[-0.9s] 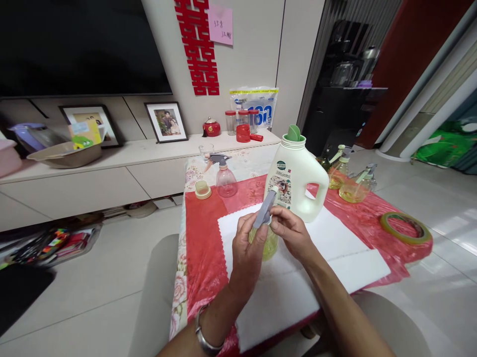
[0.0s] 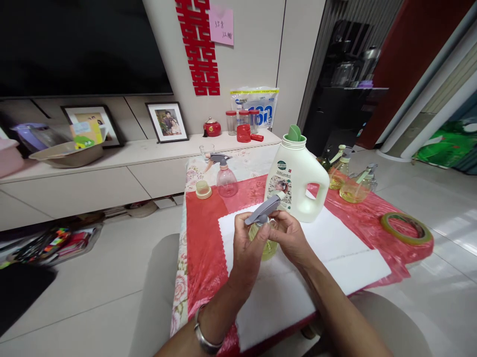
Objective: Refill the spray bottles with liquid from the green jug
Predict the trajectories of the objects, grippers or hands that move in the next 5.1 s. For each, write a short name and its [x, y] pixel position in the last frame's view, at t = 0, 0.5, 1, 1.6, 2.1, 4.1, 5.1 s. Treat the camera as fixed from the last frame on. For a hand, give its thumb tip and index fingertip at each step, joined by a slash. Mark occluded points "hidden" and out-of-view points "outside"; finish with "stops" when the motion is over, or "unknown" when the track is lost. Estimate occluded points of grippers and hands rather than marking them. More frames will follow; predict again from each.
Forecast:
yellow spray bottle: [266, 245] [267, 244] [266, 245] [267, 242] [301, 238] [339, 182] [348, 188]
grey and pale green spray head: [264, 209] [266, 209] [266, 209] [268, 207] [339, 194] [359, 169] [363, 173]
left hand: [265, 224]/[258, 218] [264, 223]/[259, 215] [261, 224]/[261, 212] [256, 226]/[252, 217] [255, 227]/[256, 220] [281, 253]/[282, 247] [237, 187]/[216, 171]
right hand: [263, 230]/[264, 216] [269, 227]/[260, 220] [264, 229]/[258, 217] [263, 258]/[254, 220] [298, 254]/[298, 214] [322, 177]/[319, 179] [332, 198]/[331, 194]

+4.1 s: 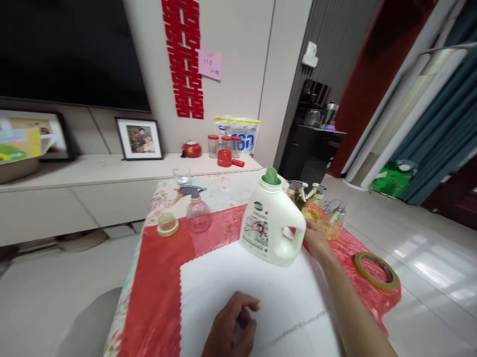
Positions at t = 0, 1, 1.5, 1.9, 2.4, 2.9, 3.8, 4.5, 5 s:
yellow spray bottle: [317, 220] [325, 230] stops
pink spray bottle: [198, 215] [201, 212] [217, 240] [234, 274] [231, 309] [230, 313] [238, 290] [252, 291] [276, 278]
grey and pink spray head: [190, 191] [193, 191] [200, 208] [200, 229] [184, 256] [181, 263] [200, 254] [167, 243] [187, 249]
left hand: [257, 321]/[259, 309] [212, 223]/[190, 203] [230, 249]/[209, 230] [239, 272]/[225, 250] [199, 266]/[214, 245] [202, 265]/[207, 258] [210, 263]/[214, 254] [178, 246]/[179, 243] [200, 249]/[197, 255]
right hand: [302, 214]/[298, 215] [312, 241]/[310, 233] unknown

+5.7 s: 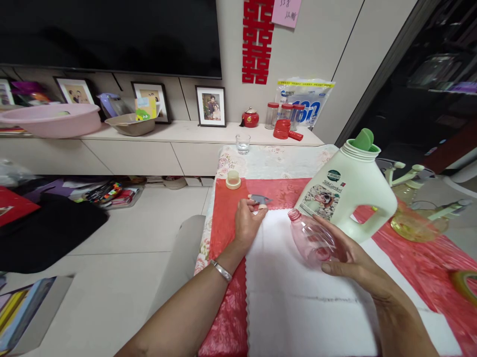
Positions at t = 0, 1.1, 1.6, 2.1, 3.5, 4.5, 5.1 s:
pink spray bottle: [315, 241] [297, 239] [296, 230] [291, 228] stops
pale green detergent jug: [347, 191] [347, 191] [341, 193] hidden hidden [393, 235] [397, 231]
left hand: [265, 209]/[254, 205] [304, 259]/[295, 214] [303, 252]/[291, 210] [299, 245]/[286, 207] stops
right hand: [322, 261]/[315, 217] [372, 222]/[393, 205] [361, 206]/[368, 206] unknown

